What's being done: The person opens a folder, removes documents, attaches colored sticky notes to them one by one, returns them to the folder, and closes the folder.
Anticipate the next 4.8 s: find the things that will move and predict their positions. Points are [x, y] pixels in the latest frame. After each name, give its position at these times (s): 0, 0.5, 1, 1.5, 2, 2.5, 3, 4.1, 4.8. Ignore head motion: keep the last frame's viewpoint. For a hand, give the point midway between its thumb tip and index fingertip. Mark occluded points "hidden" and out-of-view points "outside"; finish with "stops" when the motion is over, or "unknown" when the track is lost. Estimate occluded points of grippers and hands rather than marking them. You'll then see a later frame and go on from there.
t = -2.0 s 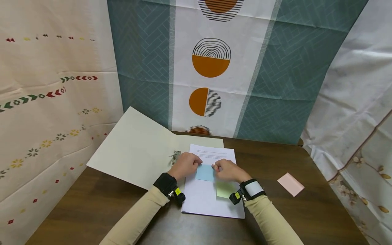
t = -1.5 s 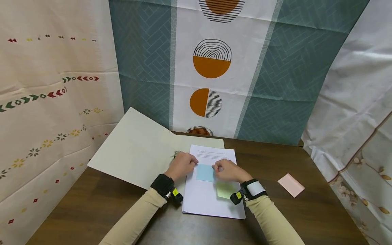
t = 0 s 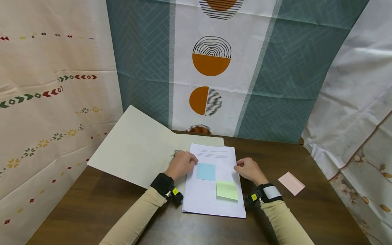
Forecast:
white sheet with blue and green sticky notes: [213, 179] [213, 179] [213, 179] [220, 179] [232, 180] [244, 182] [250, 185] stops
right hand: [234, 166] [234, 166] [234, 168] [240, 168] [253, 169] [266, 175] [271, 178] [271, 175] [283, 176]

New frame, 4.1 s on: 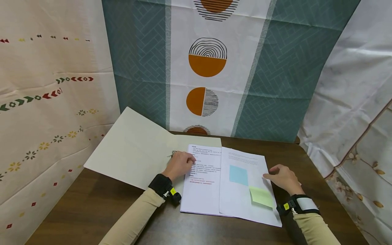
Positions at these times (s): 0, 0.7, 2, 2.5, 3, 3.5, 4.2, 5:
pink sticky note: [289, 181] [289, 181] [285, 182] [286, 180] [290, 171] [287, 170] [273, 165] [246, 165]
right hand: [267, 174] [280, 174] [287, 178] [292, 174] [294, 165] [288, 164] [274, 160] [246, 158]

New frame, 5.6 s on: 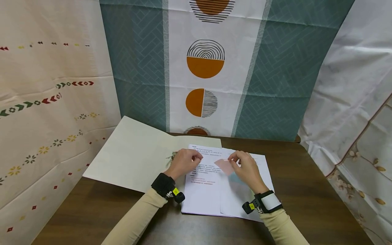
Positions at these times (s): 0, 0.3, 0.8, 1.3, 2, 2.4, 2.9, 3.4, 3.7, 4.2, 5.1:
pink sticky note: [225, 167] [221, 167] [216, 167] [213, 168] [208, 166] [209, 169] [212, 169] [211, 171] [211, 174] [212, 176] [208, 173]
left hand: [199, 159] [205, 159] [212, 161] [211, 162] [203, 158] [204, 158] [202, 161] [200, 165] [201, 167] stops
right hand: [229, 161] [224, 162] [217, 162] [215, 162] [218, 163] [219, 163] [218, 161] [218, 166] [218, 169] [217, 171] [208, 162]

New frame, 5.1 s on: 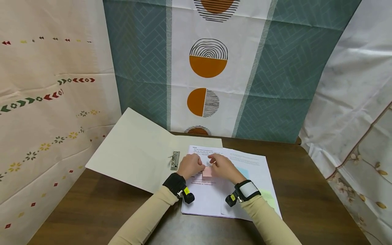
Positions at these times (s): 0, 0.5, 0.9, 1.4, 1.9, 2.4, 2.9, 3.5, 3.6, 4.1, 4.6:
left hand: [200, 168] [200, 168] [200, 168] [200, 168] [204, 163] [208, 169] [198, 169] [208, 169] [205, 169] [194, 169] [194, 169]
right hand: [208, 161] [211, 169] [217, 168] [218, 171] [218, 177] [218, 177] [217, 177] [217, 177] [217, 177] [217, 176] [226, 163]

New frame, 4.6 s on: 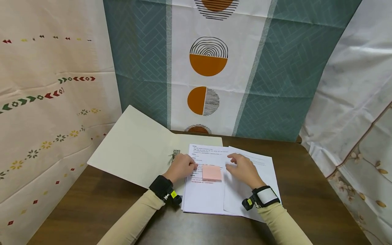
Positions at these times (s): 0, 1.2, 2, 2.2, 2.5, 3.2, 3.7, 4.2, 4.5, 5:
white sheet with blue and green sticky notes: [253, 183] [253, 183] [253, 185] [252, 186] [253, 184] [250, 175] [232, 174] [215, 175] [213, 177] [212, 178]
left hand: [194, 167] [195, 167] [194, 167] [194, 167] [194, 167] [194, 166] [190, 160] [184, 159] [184, 161] [188, 167]
right hand: [226, 161] [268, 179] [266, 180] [266, 181] [268, 178] [266, 170] [245, 167] [228, 169] [226, 170] [225, 171]

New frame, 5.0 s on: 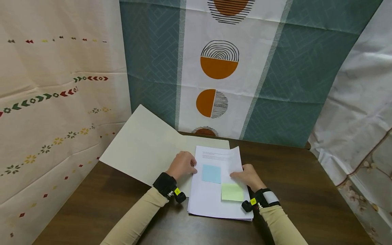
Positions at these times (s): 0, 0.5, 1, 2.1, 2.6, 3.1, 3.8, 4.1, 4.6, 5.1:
white sheet with blue and green sticky notes: [219, 181] [219, 182] [220, 182] [220, 182] [220, 181] [220, 180] [235, 163] stops
left hand: [195, 169] [194, 170] [194, 170] [195, 171] [195, 171] [196, 170] [196, 164] [195, 162] [177, 148] [156, 160]
right hand: [232, 175] [236, 174] [243, 168] [239, 168] [234, 170] [234, 170] [251, 158] stops

